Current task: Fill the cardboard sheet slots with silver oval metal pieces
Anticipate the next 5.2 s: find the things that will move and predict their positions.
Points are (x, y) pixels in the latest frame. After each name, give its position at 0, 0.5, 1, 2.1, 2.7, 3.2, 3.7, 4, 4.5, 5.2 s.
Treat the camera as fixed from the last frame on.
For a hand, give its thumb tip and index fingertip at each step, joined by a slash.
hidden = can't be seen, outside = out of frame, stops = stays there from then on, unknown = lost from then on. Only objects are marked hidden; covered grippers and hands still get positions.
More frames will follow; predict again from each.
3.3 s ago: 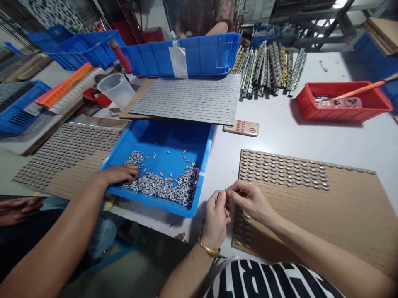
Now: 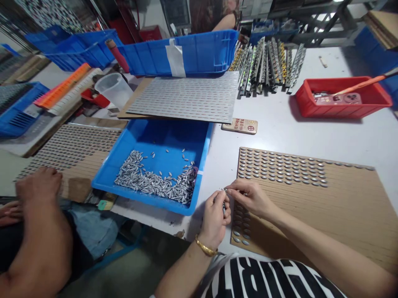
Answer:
handful of silver oval metal pieces: (224, 209) (224, 208) (218, 201) (218, 200) (224, 208) (237, 214) (256, 208) (269, 210) (276, 211) (281, 214)
single silver oval metal piece: (225, 190) (226, 192) (228, 192) (227, 191) (229, 192) (246, 198) (274, 208) (289, 211) (295, 214) (297, 216)
left hand: (225, 190)/(226, 200) (225, 189)/(225, 199) (227, 192)/(226, 203) (227, 192)/(225, 203) (227, 191)/(227, 201) (243, 196)/(244, 205) (272, 206)/(267, 215) (286, 209)/(280, 218) (293, 211)/(288, 222) (296, 215)/(293, 224)
right hand: (230, 190)/(226, 193) (232, 195)/(227, 196) (232, 194)/(231, 199) (231, 194)/(232, 199) (232, 194)/(230, 192) (251, 199)/(248, 200) (279, 209)/(274, 213) (295, 211)/(291, 216) (301, 215)/(295, 219) (303, 217)/(298, 222)

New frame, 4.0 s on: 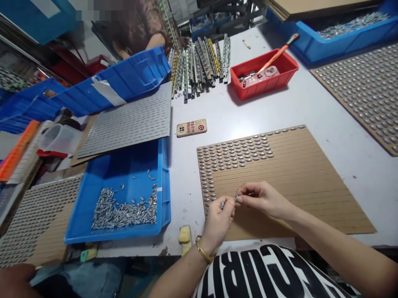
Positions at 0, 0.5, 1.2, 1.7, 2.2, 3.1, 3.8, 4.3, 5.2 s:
handful of silver oval metal pieces: (223, 204) (228, 203) (233, 205) (236, 206) (237, 209) (238, 210) (237, 209) stops
single silver oval metal piece: (237, 199) (243, 200) (246, 200) (248, 203) (250, 206) stops
left hand: (234, 199)/(235, 208) (240, 198)/(241, 208) (244, 200)/(245, 209) (246, 203)/(248, 212) (247, 206)/(249, 215) (250, 206)/(251, 215) (248, 206)/(250, 215) (247, 205)/(247, 214) (247, 210)/(247, 215)
right hand: (238, 199)/(239, 203) (245, 200)/(244, 204) (249, 200)/(250, 205) (251, 203)/(251, 207) (252, 207)/(251, 213) (252, 207)/(255, 213) (252, 207)/(253, 212) (253, 208)/(250, 208) (252, 209)/(247, 208)

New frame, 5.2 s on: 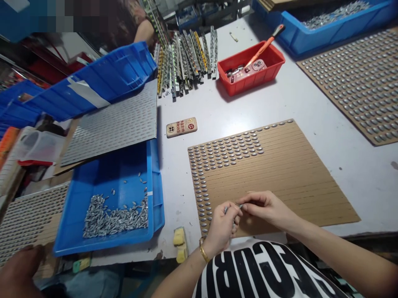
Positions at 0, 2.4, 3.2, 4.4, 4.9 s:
handful of silver oval metal pieces: (226, 210) (178, 283) outside outside outside
single silver oval metal piece: (241, 207) (176, 266) (123, 280) (112, 285) (112, 291)
left hand: (238, 209)/(238, 214) (175, 272)/(179, 265) (119, 288)/(132, 277) (107, 294)/(122, 282) outside/(121, 289)
right hand: (243, 209)/(238, 208) (172, 272)/(181, 264) (142, 270)/(154, 254) (92, 227)/(95, 226) (67, 237)/(73, 223)

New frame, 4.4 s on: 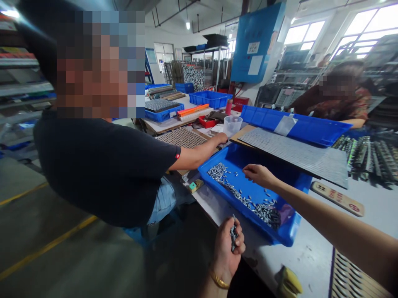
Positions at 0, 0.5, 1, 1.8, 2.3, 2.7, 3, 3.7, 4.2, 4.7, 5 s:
handful of silver oval metal pieces: (233, 238) (237, 242) (248, 248) outside outside outside outside outside outside stops
small white-handled blade tool: hidden hidden (238, 163) (338, 289) outside (317, 297) outside stops
single silver oval metal piece: (234, 217) (237, 221) (250, 226) (287, 265) (318, 297) (313, 293) stops
left hand: (233, 218)/(236, 224) (237, 222)/(238, 228) (249, 226)/(250, 233) (319, 276)/(316, 289) (319, 293)/outside (313, 288)/outside (315, 291)/outside stops
right hand: (245, 173)/(243, 174) (247, 165)/(243, 161) (238, 163)/(242, 166) outside outside outside outside outside outside outside outside

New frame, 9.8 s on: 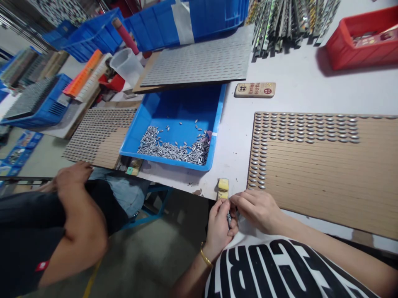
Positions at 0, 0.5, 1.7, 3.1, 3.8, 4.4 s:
handful of silver oval metal pieces: (229, 219) (228, 219) (223, 216) (269, 198) (301, 168) (305, 158)
single silver oval metal piece: hidden hidden hidden hidden (322, 155) (321, 132)
left hand: (229, 200)/(230, 209) (229, 200)/(229, 209) (224, 198)/(227, 203) (276, 180)/(273, 191) (315, 154)/(310, 166) (317, 145)/(310, 149)
right hand: (238, 205)/(232, 203) (237, 205)/(229, 203) (225, 168)/(217, 160) (294, 184)/(283, 176) (330, 163)/(317, 161) (324, 137)/(312, 139)

